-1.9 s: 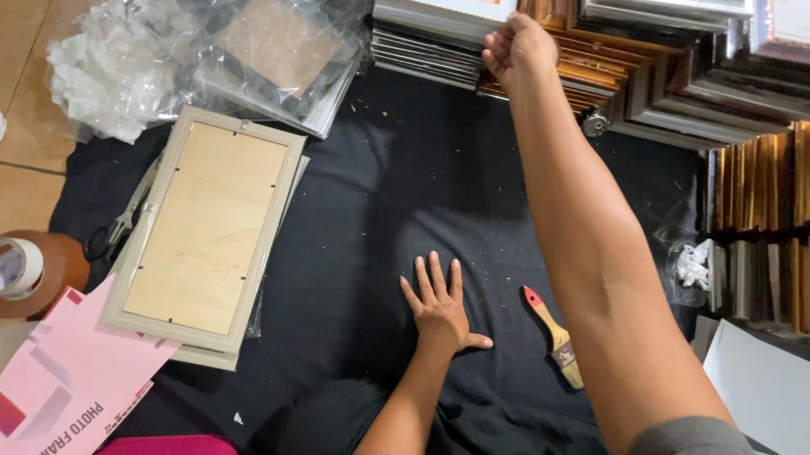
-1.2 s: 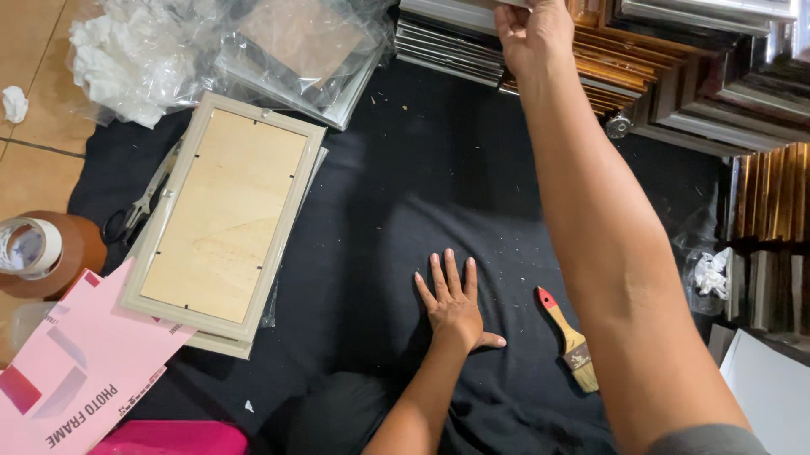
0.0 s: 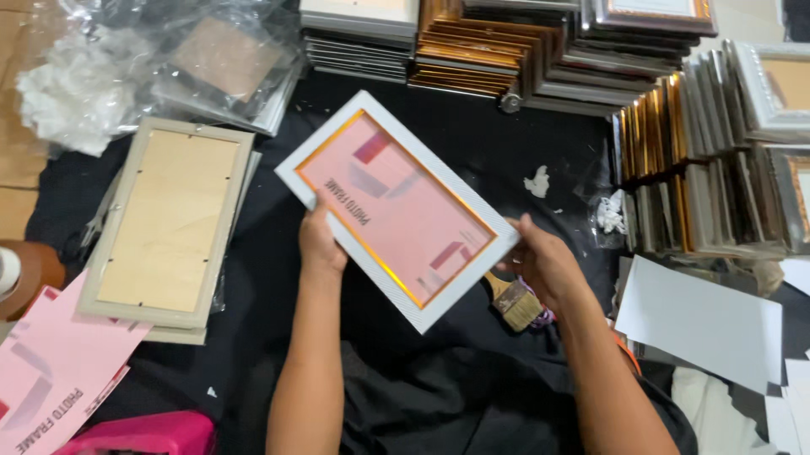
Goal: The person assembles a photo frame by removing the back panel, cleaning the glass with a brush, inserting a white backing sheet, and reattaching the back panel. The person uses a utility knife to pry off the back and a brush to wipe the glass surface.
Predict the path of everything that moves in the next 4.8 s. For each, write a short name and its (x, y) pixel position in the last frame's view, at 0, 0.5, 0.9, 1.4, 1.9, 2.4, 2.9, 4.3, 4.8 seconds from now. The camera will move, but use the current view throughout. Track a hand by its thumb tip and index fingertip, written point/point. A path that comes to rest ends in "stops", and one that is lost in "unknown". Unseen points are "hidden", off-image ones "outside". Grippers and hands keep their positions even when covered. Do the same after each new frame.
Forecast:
white photo frame with pink insert: (396, 210) (384, 208) (400, 216) (405, 184) (369, 221) (390, 237) (386, 245) (417, 247) (430, 251)
wooden back panel: hidden hidden hidden hidden (369, 219) (390, 235) (386, 243) (417, 246) (430, 250)
red utility knife with purple cord: hidden (548, 287) (548, 287) (548, 287) (548, 287) (548, 287) (548, 287) (531, 265) (552, 237)
paintbrush with red-tipped handle: (508, 294) (511, 317) (565, 252) stops
left hand: (322, 186)/(332, 185) (315, 185)/(325, 188) (326, 186)/(338, 186) (289, 181)/(324, 172) (281, 203)/(289, 181) (315, 223)/(306, 211) (330, 228)/(296, 233) (350, 237)/(330, 241) (350, 231)/(329, 223)
right hand: (519, 218)/(497, 225) (487, 285)/(496, 262) (518, 213)/(471, 231) (472, 282)/(459, 235) (443, 271)/(411, 255) (447, 275)/(420, 264) (445, 307)/(417, 263) (534, 274)/(545, 268) (557, 256)/(565, 248)

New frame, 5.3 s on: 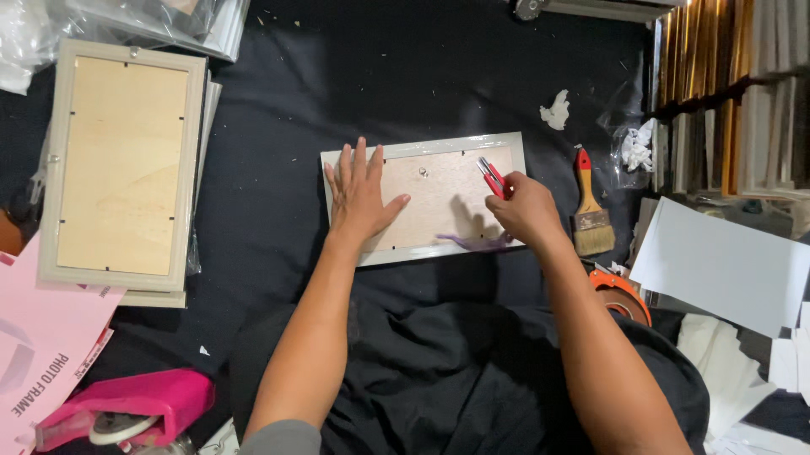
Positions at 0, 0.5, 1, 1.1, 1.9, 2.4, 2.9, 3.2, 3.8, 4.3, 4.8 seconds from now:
white photo frame with pink insert: (425, 198) (430, 213) (425, 219) (425, 219) (428, 222) (427, 222) (430, 220) (427, 221) (427, 216) stops
wooden back panel: (425, 198) (430, 213) (425, 219) (425, 219) (428, 222) (429, 222) (430, 220) (427, 221) (427, 216) stops
red utility knife with purple cord: (495, 181) (527, 183) (487, 189) (484, 193) (409, 237) (390, 225) (426, 223) (490, 203) (478, 192) (484, 203) (538, 174)
left hand: (407, 198)/(379, 149) (395, 198)/(373, 159) (389, 188)/(381, 168) (387, 186)/(382, 167) (374, 187)/(368, 169) (374, 186)/(366, 173) (386, 189)/(381, 168) (389, 182)/(385, 170) (396, 179)/(387, 151) (429, 228)/(430, 185) (469, 173)/(458, 157)
right hand: (490, 204)/(498, 194) (514, 204)/(528, 201) (479, 197)/(490, 190) (474, 207)/(487, 198) (408, 212)/(416, 222) (393, 199)/(394, 208) (419, 197)/(430, 207) (482, 213)/(500, 196) (467, 198)/(479, 185) (470, 188)/(473, 183) (511, 167)/(514, 162)

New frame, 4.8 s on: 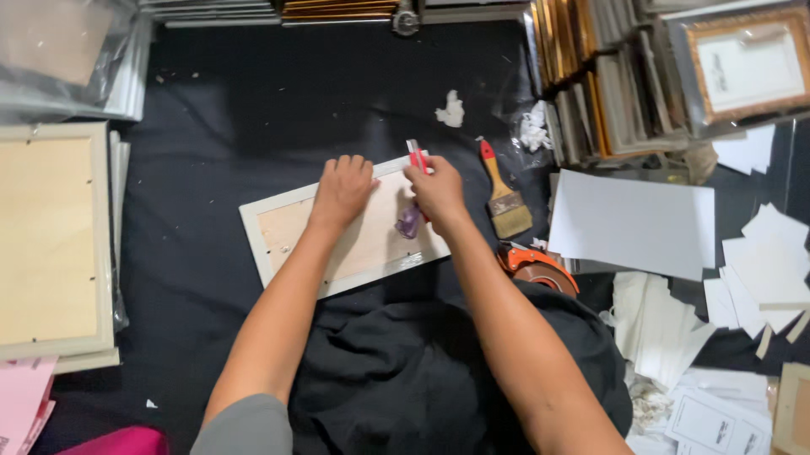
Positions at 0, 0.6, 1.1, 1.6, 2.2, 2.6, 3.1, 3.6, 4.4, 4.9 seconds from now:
white photo frame with pink insert: (346, 225) (353, 220) (358, 226) (357, 217) (354, 219) (351, 219) (352, 217) (361, 212) (367, 215) (365, 218)
wooden back panel: (352, 227) (358, 224) (358, 226) (356, 215) (358, 215) (357, 216) (349, 218) (361, 212) stops
red utility knife with purple cord: (419, 171) (414, 161) (362, 193) (334, 236) (301, 225) (300, 226) (333, 220) (361, 244) (354, 247) (352, 252)
left hand: (380, 182)/(365, 169) (385, 177)/(375, 162) (272, 260)/(255, 262) (288, 247)/(261, 231) (285, 237)/(265, 222) (279, 237)/(267, 223) (280, 227)/(259, 218) (279, 223)/(276, 224) (336, 282)/(330, 253) (335, 280)/(331, 260)
right hand: (406, 169)/(414, 164) (404, 159)/(408, 156) (361, 212)/(366, 193) (338, 249)/(332, 229) (313, 233)/(306, 217) (306, 239)/(306, 220) (318, 230)/(342, 217) (355, 260)/(372, 245) (352, 250)/(357, 241) (345, 255)/(351, 252)

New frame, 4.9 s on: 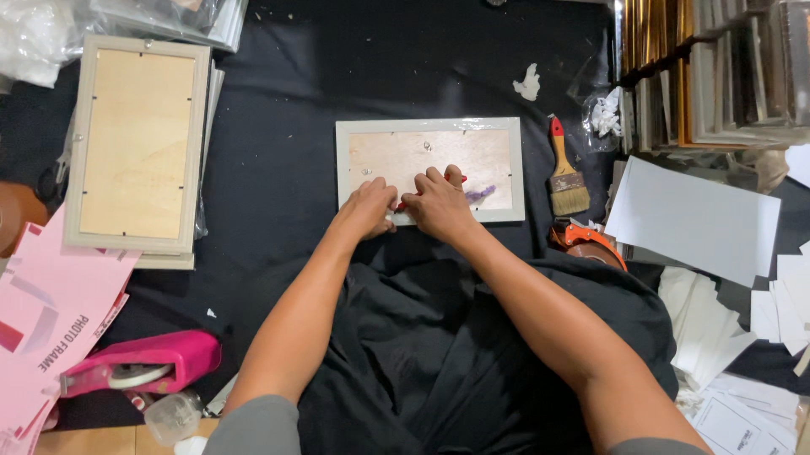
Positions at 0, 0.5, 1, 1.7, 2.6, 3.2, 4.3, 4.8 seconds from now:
white photo frame with pink insert: (429, 172) (425, 161) (411, 159) (410, 157) (412, 159) (418, 181) (408, 171) (412, 170)
wooden back panel: (429, 167) (425, 161) (411, 159) (410, 157) (412, 159) (418, 181) (408, 171) (412, 170)
red utility knife with purple cord: (411, 202) (481, 156) (496, 185) (466, 195) (493, 169) (512, 158) (458, 187) (458, 184)
left hand: (390, 227)/(390, 207) (381, 214)/(382, 199) (437, 229)/(442, 195) (447, 220)/(449, 201) (360, 155)/(318, 155) (362, 181)/(316, 174) (430, 207)/(415, 151) (431, 207)/(417, 150)
right hand: (405, 204)/(411, 203) (474, 164)/(481, 154) (489, 193)/(493, 184) (464, 200)/(464, 194) (471, 182)/(504, 178) (500, 164)/(515, 178) (470, 177)/(459, 186) (474, 174)/(463, 178)

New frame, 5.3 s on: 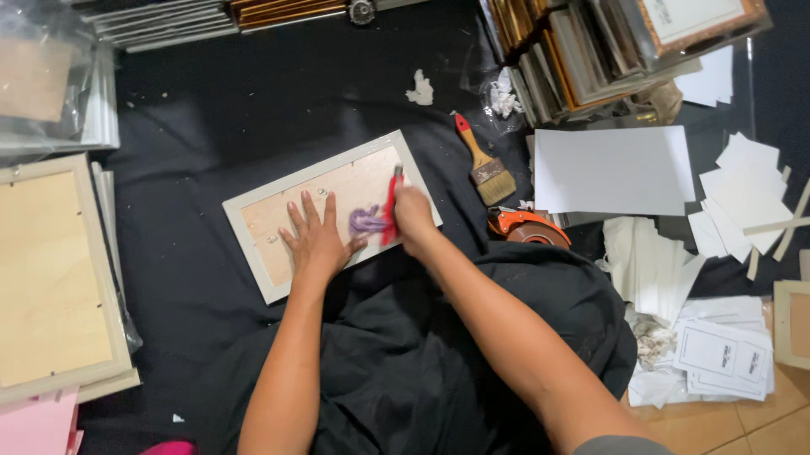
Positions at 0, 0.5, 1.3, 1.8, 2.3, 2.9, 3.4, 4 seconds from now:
red utility knife with purple cord: (392, 205) (405, 182) (401, 181) (443, 177) (422, 202) stops
left hand: (365, 241)/(330, 195) (361, 243)/(325, 195) (358, 245)/(324, 196) (217, 239)/(186, 233) (230, 234)/(220, 221) (234, 231)/(221, 225) (237, 229)/(225, 228) (242, 227)/(229, 228)
right hand: (392, 186)/(389, 190) (406, 187)/(420, 185) (411, 193)/(419, 190) (445, 181)/(464, 177) (327, 189)/(316, 184) (319, 188)/(317, 190) (328, 192)/(323, 191) (319, 200)/(314, 188)

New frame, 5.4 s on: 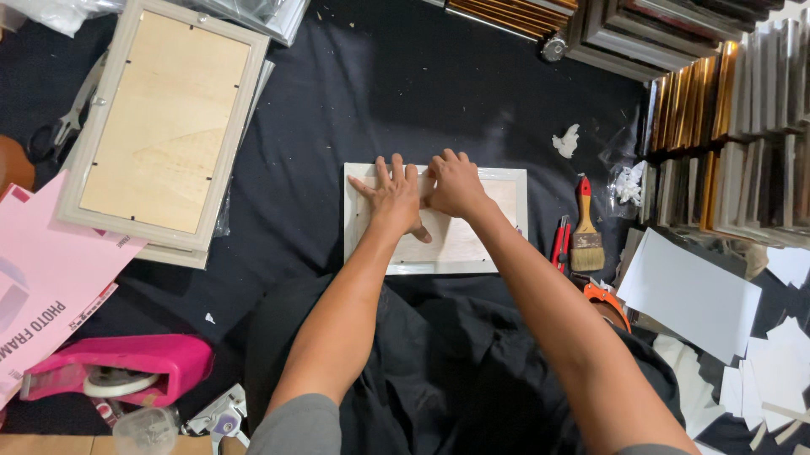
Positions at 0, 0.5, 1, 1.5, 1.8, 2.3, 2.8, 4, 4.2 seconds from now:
white photo frame with pink insert: (435, 219) (434, 221) (433, 223) (433, 223) (433, 223) (433, 223) (434, 219) (458, 206) (466, 205)
wooden back panel: (437, 221) (442, 219) (450, 229) (483, 136) (485, 127) (416, 83) stops
left hand: (424, 241)/(409, 178) (428, 230)/(414, 169) (407, 199)/(410, 191) (383, 125)/(350, 128) (361, 107)/(404, 142) (351, 125)/(352, 124) (351, 169)/(322, 168) (403, 167)/(396, 154) (436, 186)/(422, 160)
right hand: (426, 199)/(432, 179) (448, 198)/(453, 181) (519, 228)/(586, 182) (556, 195)/(550, 190) (543, 190)/(538, 187) (505, 218)/(511, 211) (517, 243)/(534, 236) (550, 191)/(549, 195) (559, 186)/(557, 188)

